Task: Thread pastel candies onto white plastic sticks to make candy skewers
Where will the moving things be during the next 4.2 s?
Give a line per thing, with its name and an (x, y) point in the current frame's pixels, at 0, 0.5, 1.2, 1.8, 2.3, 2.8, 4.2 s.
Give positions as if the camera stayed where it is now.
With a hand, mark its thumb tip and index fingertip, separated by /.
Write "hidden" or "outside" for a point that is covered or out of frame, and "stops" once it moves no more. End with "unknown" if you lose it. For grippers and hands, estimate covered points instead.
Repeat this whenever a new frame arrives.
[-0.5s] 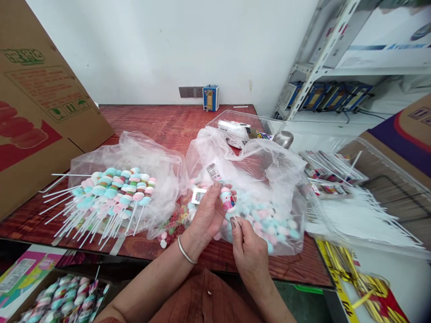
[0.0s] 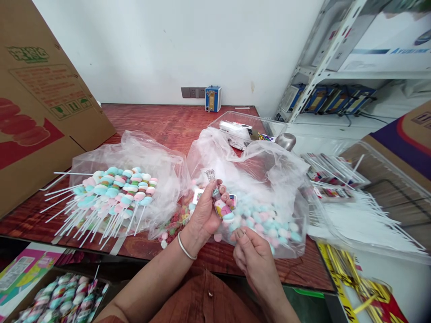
candy skewer in printed wrapper: (220, 199) (222, 199) (224, 196) (228, 190) (224, 197) (240, 212) (271, 268)
left hand: (219, 179)/(219, 183) (219, 183)/(225, 189) (226, 187)/(232, 193) (238, 201)/(244, 201) (241, 214)/(246, 215) (246, 233)/(245, 235) (258, 268)/(267, 281)
right hand: (239, 229)/(232, 242) (232, 223)/(231, 224) (233, 220)/(231, 230) (239, 221)/(235, 214) (243, 214)/(241, 227) (249, 230)/(240, 235) (277, 250)/(269, 250)

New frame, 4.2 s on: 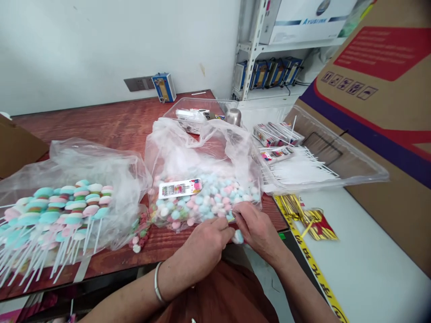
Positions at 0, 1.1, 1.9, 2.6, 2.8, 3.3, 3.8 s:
candy skewer in printed wrapper: (235, 231) (227, 218) (222, 188) (221, 186) (222, 188) (227, 189) (224, 191)
left hand: (225, 235)/(235, 242) (212, 227)/(224, 214) (220, 203)/(218, 209) (213, 203)/(215, 215) (214, 206)/(216, 216) (217, 208)/(224, 211) (219, 206)/(226, 195)
right hand: (237, 214)/(232, 216) (233, 213)/(233, 217) (223, 206)/(220, 206) (221, 209)/(220, 203) (218, 208)/(217, 205) (216, 207)/(215, 207) (224, 211)/(220, 213)

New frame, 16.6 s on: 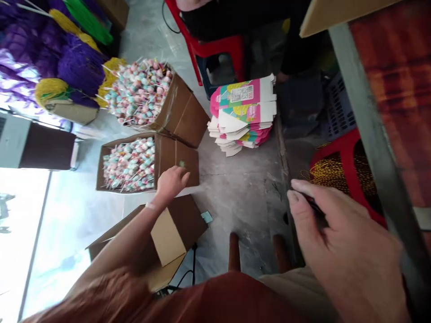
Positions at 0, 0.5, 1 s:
cardboard box of wrapped skewers: (145, 163) (138, 168) (138, 168)
empty cardboard box: (154, 242) (105, 315) outside
left hand: (185, 178)/(180, 174) (167, 243)/(154, 245) (182, 243)/(183, 238)
right hand: (293, 197)/(289, 184) outside unknown

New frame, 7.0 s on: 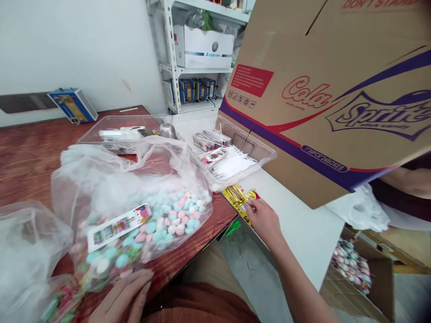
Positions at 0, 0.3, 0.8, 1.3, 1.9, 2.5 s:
right hand: (249, 205)/(247, 209) (248, 191)/(246, 196) (235, 205)/(231, 208) (250, 194)/(247, 200) (246, 205)/(247, 205) (246, 199)/(245, 202)

